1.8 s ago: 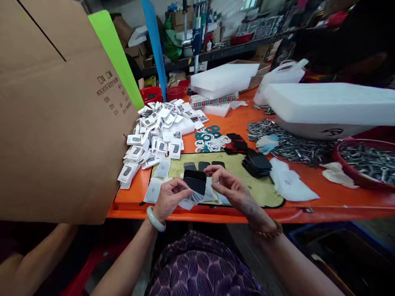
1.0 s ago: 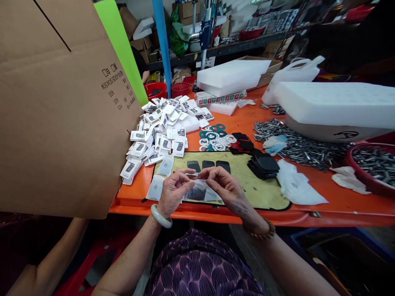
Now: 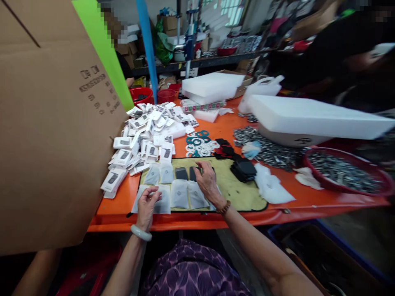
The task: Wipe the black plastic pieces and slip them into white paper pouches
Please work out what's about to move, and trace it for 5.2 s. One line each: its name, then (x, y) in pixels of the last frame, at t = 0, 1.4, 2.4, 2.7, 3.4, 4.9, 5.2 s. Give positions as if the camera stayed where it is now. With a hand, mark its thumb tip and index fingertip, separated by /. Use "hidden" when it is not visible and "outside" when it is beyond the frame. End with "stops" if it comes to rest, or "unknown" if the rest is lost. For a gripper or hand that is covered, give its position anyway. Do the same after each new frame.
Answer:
black plastic piece: (181, 173) (181, 173) (181, 173) (180, 173) (176, 180) (190, 197) (191, 196)
white paper pouch: hidden (198, 206) (182, 215) (178, 208) (180, 201) (193, 225) (197, 225)
left hand: (160, 191)/(157, 190) (194, 192)/(197, 193) (179, 203)/(175, 208) (175, 202)/(175, 205) (174, 200)/(175, 200) (188, 201)/(181, 202) (190, 204)/(182, 204)
right hand: (196, 168)/(195, 164) (200, 201)/(204, 187) (185, 188)/(188, 192) (184, 177)/(180, 170) (180, 176)/(185, 169) (203, 209)/(205, 207) (205, 208)/(208, 208)

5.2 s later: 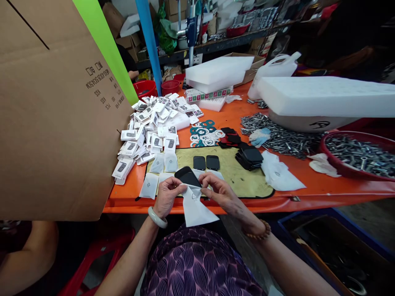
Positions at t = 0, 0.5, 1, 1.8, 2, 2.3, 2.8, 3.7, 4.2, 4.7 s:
black plastic piece: (188, 178) (193, 193) hidden hidden hidden hidden hidden hidden hidden hidden
white paper pouch: (197, 207) (202, 219) (193, 185) (185, 158) stops
left hand: (188, 186)/(182, 187) (191, 208)/(184, 208) (187, 178)/(182, 183) (176, 179)/(174, 179) (180, 182)/(178, 181) (187, 184)/(185, 184) (199, 187)/(197, 186) (194, 191)/(193, 190) (195, 183)/(192, 188) (193, 179)/(189, 188)
right hand: (201, 189)/(205, 190) (205, 195)/(209, 197) (195, 188)/(197, 178) (196, 158)/(195, 153) (253, 162)/(249, 162) (278, 175)/(277, 175) (288, 175)/(286, 177) (194, 189)/(198, 194) (196, 184)/(200, 191) (199, 179)/(201, 188)

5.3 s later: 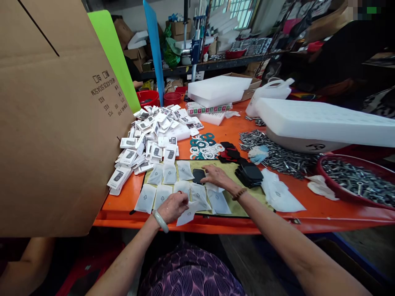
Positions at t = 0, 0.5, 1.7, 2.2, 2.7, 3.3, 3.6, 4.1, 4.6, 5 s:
black plastic piece: (199, 176) (198, 175) (199, 207) (196, 203) (198, 206) hidden hidden hidden hidden hidden
white paper pouch: (187, 214) (183, 210) (187, 234) (189, 229) (191, 228) (194, 205) (199, 173) stops
white paper pouch: (214, 187) (211, 182) (217, 229) (213, 234) (213, 232) (208, 227) (210, 184) (200, 192) (200, 222) (204, 235)
left hand: (186, 207)/(187, 208) (184, 200)/(186, 203) (202, 215)/(196, 218) (197, 210)/(189, 211) (199, 211)/(190, 212) (194, 198)/(189, 202) (181, 192)/(179, 188) (187, 193)/(185, 191) (195, 201)/(193, 204) (197, 207)/(196, 217)
right hand: (201, 181)/(201, 172) (200, 182)/(200, 171) (201, 213)/(199, 204) (202, 215)/(208, 215) (203, 212)/(208, 214) (197, 211)/(200, 203) (202, 175)/(205, 174) (197, 175)/(198, 172) (198, 201)/(201, 204) (203, 206)/(209, 215)

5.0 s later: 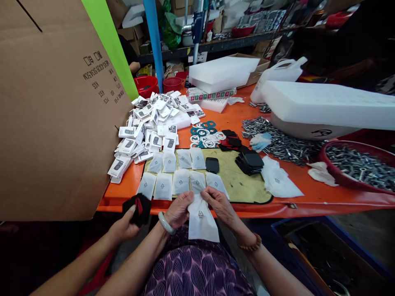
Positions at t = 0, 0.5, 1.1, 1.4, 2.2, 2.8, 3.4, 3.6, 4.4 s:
black plastic piece: (212, 164) (212, 164) (212, 165) (216, 165) (207, 193) hidden hidden hidden hidden
white paper pouch: (202, 219) (205, 230) (193, 205) (192, 196) (207, 215) (187, 216) (139, 196) (140, 193) (143, 185)
left hand: (196, 193)/(195, 203) (202, 218)/(199, 220) (193, 204)/(192, 208) (191, 198)/(194, 202) (202, 201)/(196, 203) (183, 201)/(178, 198) (142, 192)/(144, 192) unknown
right hand: (202, 192)/(207, 201) (209, 182)/(211, 189) (212, 170)/(214, 161) (214, 163)/(219, 159) (207, 201)/(200, 184) (195, 205)/(195, 206) (180, 208)/(182, 204) (185, 205)/(187, 203) (153, 185)/(150, 179)

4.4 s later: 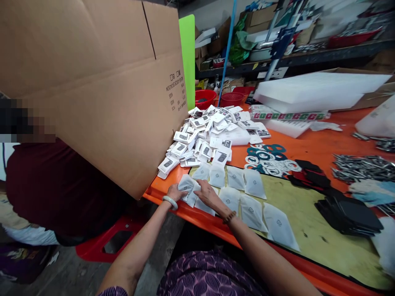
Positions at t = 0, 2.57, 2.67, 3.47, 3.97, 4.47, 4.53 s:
white paper pouch: (206, 204) (206, 204) (206, 204) (207, 216) (194, 204) (174, 214) (168, 217)
white paper pouch: (229, 200) (229, 200) (229, 200) (230, 199) (224, 201) (184, 220) (177, 222)
right hand: (197, 191)/(194, 184) (216, 195)/(215, 191) (213, 194)/(212, 189) (219, 197)/(220, 200) (227, 192)/(229, 196) (182, 204)/(187, 209) (175, 207)/(180, 210)

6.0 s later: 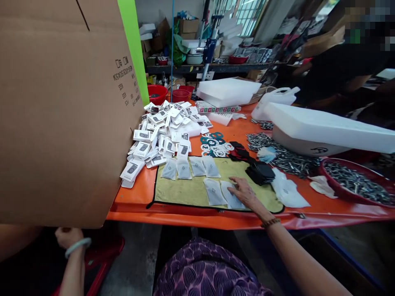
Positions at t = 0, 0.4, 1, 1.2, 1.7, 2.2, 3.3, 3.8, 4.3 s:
white paper pouch: (214, 192) (214, 192) (214, 193) (211, 194) (169, 206) (125, 237) hidden hidden hidden
white paper pouch: (232, 196) (233, 194) (233, 197) (230, 200) (183, 214) (137, 244) hidden hidden hidden
left hand: (85, 224)/(81, 226) (168, 215)/(163, 213) (215, 196)/(206, 185) (211, 195)/(207, 196) (181, 212)/(168, 203) (130, 240)/(124, 234) unknown
right hand: (229, 187)/(228, 181) (228, 183)/(229, 186) (222, 183)/(221, 187) (219, 184)/(219, 187) (179, 195)/(179, 198) (133, 219)/(138, 220) (159, 220)/(162, 217) (201, 190)/(202, 188) (206, 165)/(212, 163)

